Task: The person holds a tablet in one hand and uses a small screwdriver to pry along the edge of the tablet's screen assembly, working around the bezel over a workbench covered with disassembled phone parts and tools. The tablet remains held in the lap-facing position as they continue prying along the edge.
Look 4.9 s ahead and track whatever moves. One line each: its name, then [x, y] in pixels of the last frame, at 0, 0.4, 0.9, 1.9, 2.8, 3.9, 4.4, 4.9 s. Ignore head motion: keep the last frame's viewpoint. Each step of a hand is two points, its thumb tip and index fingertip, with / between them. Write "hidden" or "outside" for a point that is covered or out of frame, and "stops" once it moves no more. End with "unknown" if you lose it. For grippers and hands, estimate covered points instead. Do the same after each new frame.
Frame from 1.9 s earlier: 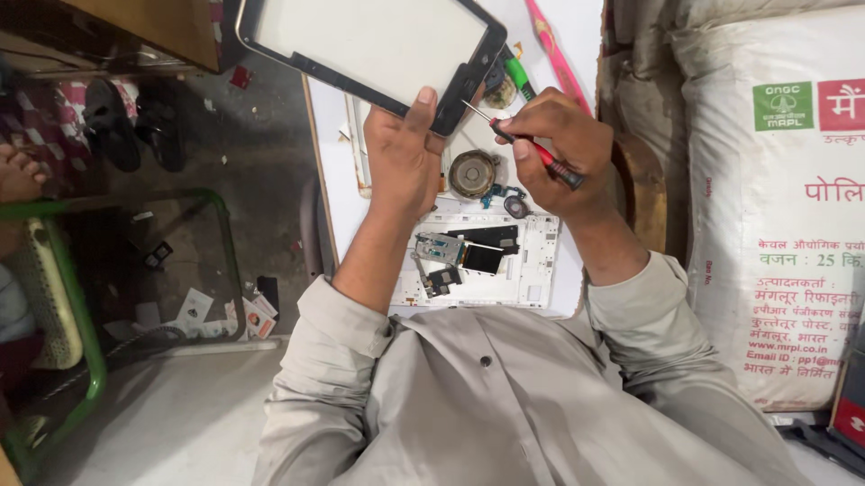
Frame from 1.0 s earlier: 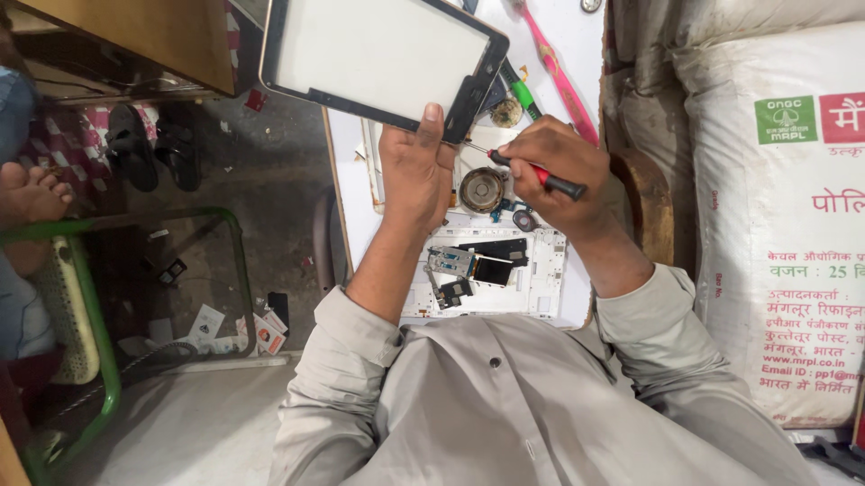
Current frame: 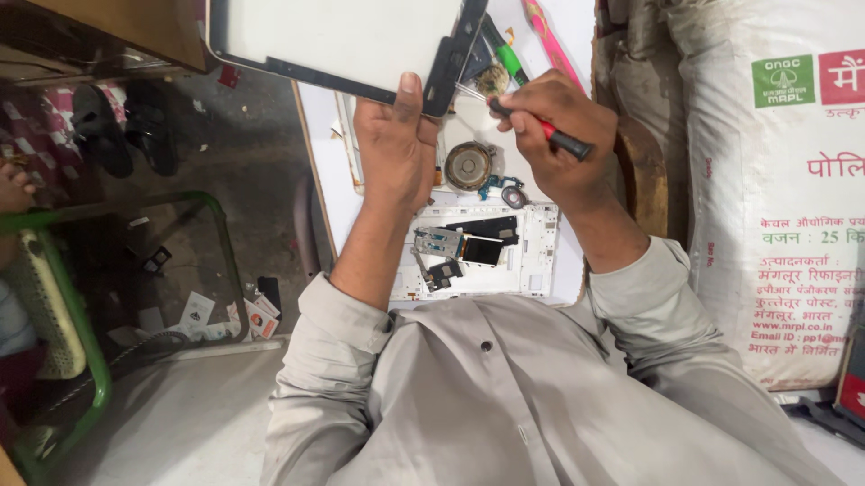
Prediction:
black-framed tablet screen assembly: [349, 27] [351, 51] [350, 60] [340, 79] [329, 70] [309, 18] [305, 18] [289, 26]
red and black screwdriver: [537, 126] [534, 130] [545, 122] [542, 129] [522, 137] [592, 91] [578, 90] [582, 86]
left hand: [404, 76]/[408, 52] [408, 82]/[410, 59] [424, 91]/[436, 85] [387, 92]/[400, 72] [399, 87]/[405, 67] [365, 66]/[393, 23] [352, 60]/[379, 11] [338, 70]/[374, 13]
right hand: [513, 111]/[505, 102] [515, 117]/[504, 111] [525, 109]/[518, 103] [514, 134]/[523, 106] [502, 123]/[501, 109] [617, 74]/[577, 68] [593, 85]/[559, 67] [604, 72]/[564, 67]

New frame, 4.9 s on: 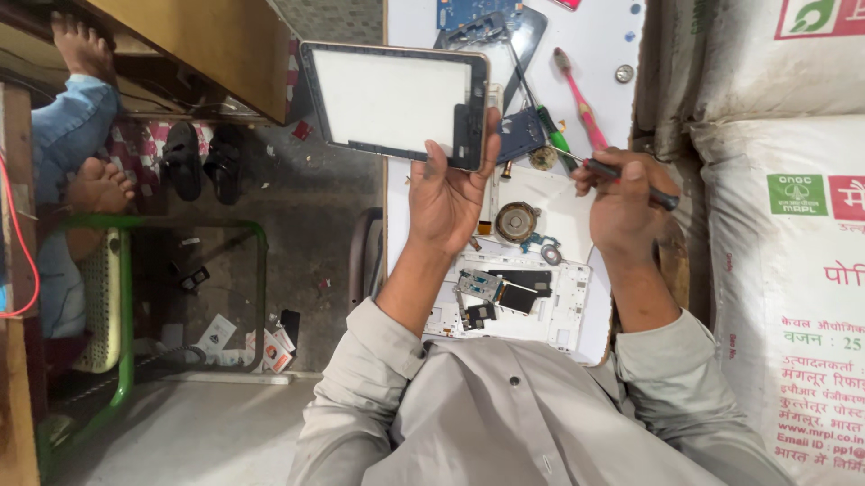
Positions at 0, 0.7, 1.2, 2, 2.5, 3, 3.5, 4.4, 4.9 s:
black-framed tablet screen assembly: [396, 104] [425, 111] [455, 120] [454, 119] [415, 114] [418, 118] [420, 119] [425, 109] [427, 106]
red and black screwdriver: [619, 177] [631, 178] [637, 178] [630, 175] [579, 213] [571, 209] [571, 205] [554, 210] [557, 203]
left hand: [426, 139]/[459, 103] [468, 169]/[505, 168] [518, 185]/[521, 192] [513, 182]/[518, 171] [485, 161]/[497, 147] [489, 158]/[497, 146] [490, 156]/[496, 143] [486, 149]/[494, 136] [486, 148]/[496, 134]
right hand: [639, 168]/[604, 161] [654, 170]/[618, 169] [660, 167]/[626, 168] [658, 167]/[622, 170] [564, 210]/[566, 188] [553, 201]/[557, 180] [559, 193]/[555, 173] [538, 203]/[537, 183] [547, 199]/[542, 177]

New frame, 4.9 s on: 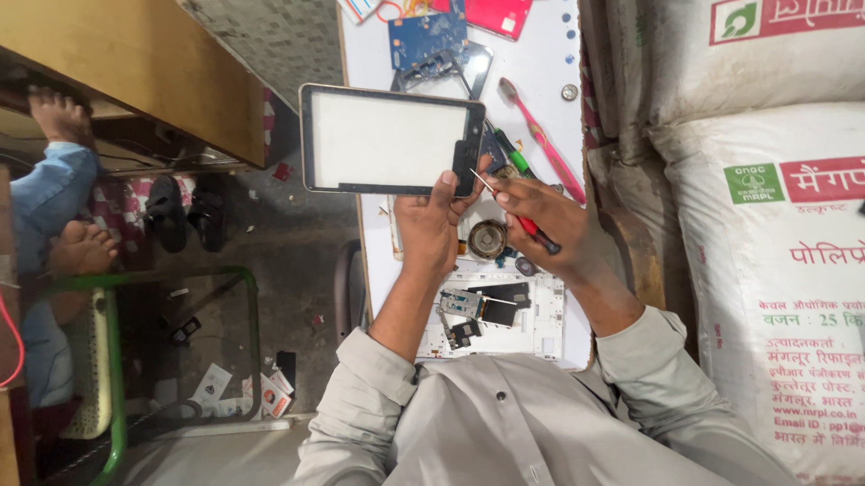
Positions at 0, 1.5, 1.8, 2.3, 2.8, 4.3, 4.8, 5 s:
black-framed tablet screen assembly: [391, 140] [385, 144] [374, 150] [359, 149] [360, 150] [363, 152] [365, 151] [377, 148]
red and black screwdriver: [522, 219] [608, 195] [646, 178] [689, 169] [704, 173] [590, 161] [589, 150] [629, 142]
left hand: [450, 173]/[459, 159] [448, 173]/[450, 153] [442, 178]/[443, 155] [427, 181]/[430, 160] [422, 184]/[427, 162] [434, 182]/[438, 160] stops
right hand: [512, 216]/[503, 196] [597, 179]/[579, 182] [679, 160]/[619, 176] [723, 143]/[660, 165] [736, 150]/[651, 130] [587, 172]/[585, 144] [578, 149]/[601, 99] [613, 118]/[608, 97]

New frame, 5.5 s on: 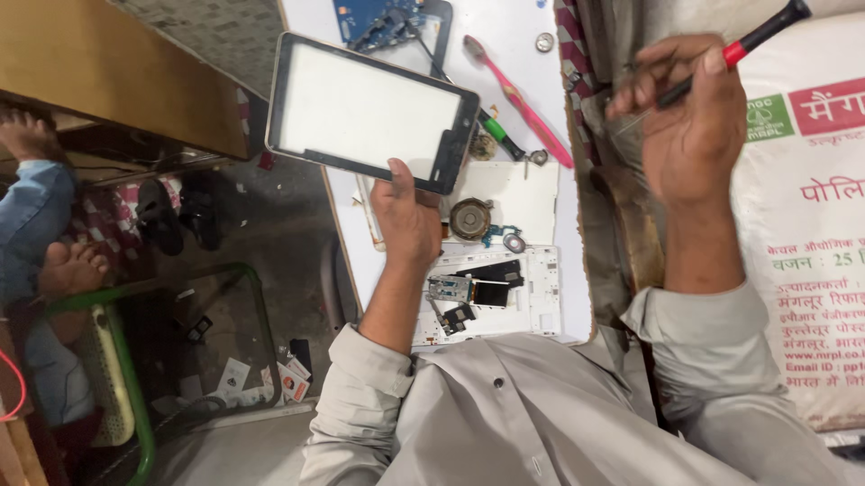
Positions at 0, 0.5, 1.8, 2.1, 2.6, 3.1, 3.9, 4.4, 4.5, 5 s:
black-framed tablet screen assembly: [370, 113] [382, 108] [388, 119] [390, 119] [392, 118] [390, 119] [394, 112] stops
red and black screwdriver: [710, 68] [557, 152] [531, 193] [529, 197] [525, 197] [521, 195] [532, 188] [527, 176] [531, 173] [541, 184]
left hand: [391, 163]/[418, 157] [402, 162]/[434, 160] [432, 168]/[443, 185] [432, 167]/[446, 185] [435, 166]/[446, 173] [434, 161]/[446, 174] [460, 168]/[449, 154] [452, 165]/[446, 155] stops
right hand: [717, 76]/[656, 81] [535, 168]/[652, 97] [517, 198]/[568, 185] [516, 201]/[553, 185] [515, 203]/[544, 195] [516, 198]/[551, 187] [501, 184]/[512, 172] [500, 177]/[552, 156] [502, 176]/[558, 149] [514, 181]/[574, 173]

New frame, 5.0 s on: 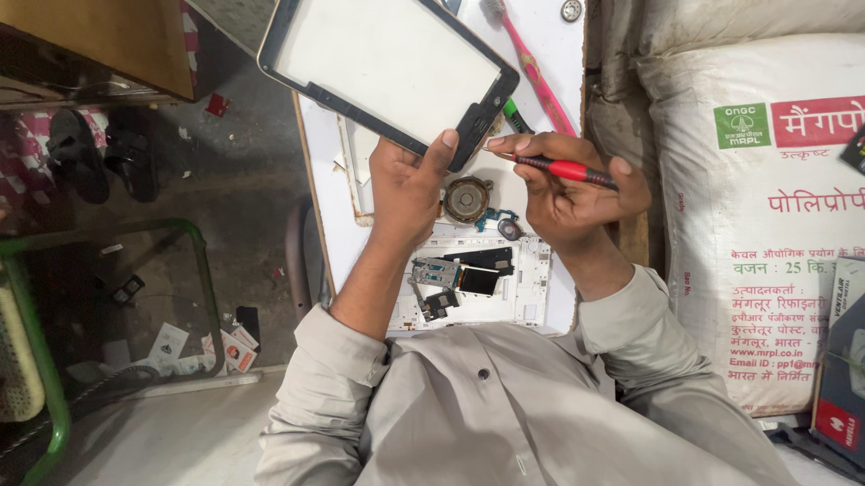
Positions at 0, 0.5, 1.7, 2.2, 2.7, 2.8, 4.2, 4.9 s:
black-framed tablet screen assembly: [385, 63] [406, 69] [398, 66] [384, 68] [377, 72] [354, 81] [360, 69] [371, 68]
red and black screwdriver: [554, 166] [542, 166] [539, 159] [562, 162] [552, 174] [555, 178] [537, 181] [535, 183]
left hand: [449, 135]/[442, 125] [464, 140]/[462, 158] [454, 140]/[450, 130] [448, 138]/[447, 133] [446, 134]/[446, 122] [440, 134]/[449, 116] [443, 131]/[458, 116] [443, 130]/[448, 117]
right hand: [520, 159]/[599, 159] [517, 156]/[596, 170] [503, 163]/[566, 151] [524, 162]/[623, 142] [516, 180]/[545, 153] [518, 190]/[542, 158] [512, 157]/[505, 144] [509, 164]/[504, 154]

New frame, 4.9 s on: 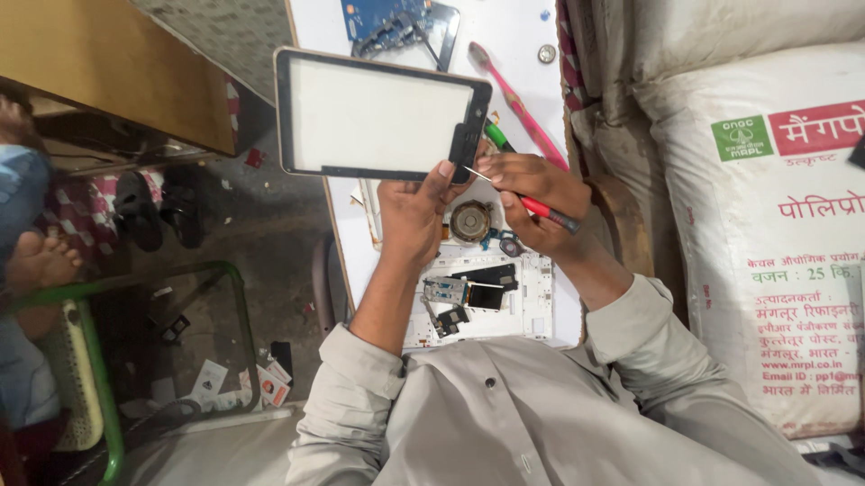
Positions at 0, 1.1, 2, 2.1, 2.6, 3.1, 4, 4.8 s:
black-framed tablet screen assembly: [381, 116] [386, 106] [378, 114] [376, 114] [375, 115] [375, 116] [383, 98] [394, 93]
red and black screwdriver: [527, 203] [524, 189] [526, 199] [518, 208] [522, 205] [520, 202] [517, 184] [532, 178]
left hand: [446, 163]/[451, 152] [449, 144]/[454, 146] [443, 155]/[457, 148] [442, 157]/[454, 149] [443, 156]/[454, 146] [441, 156]/[456, 147] [440, 133]/[457, 120] [446, 136]/[463, 131]
right hand: [503, 187]/[497, 179] [502, 175]/[497, 166] [502, 188]/[494, 179] [495, 197]/[488, 189] [497, 193]/[492, 188] [495, 191]/[490, 183] [489, 174]/[486, 161] [506, 166]/[498, 157]

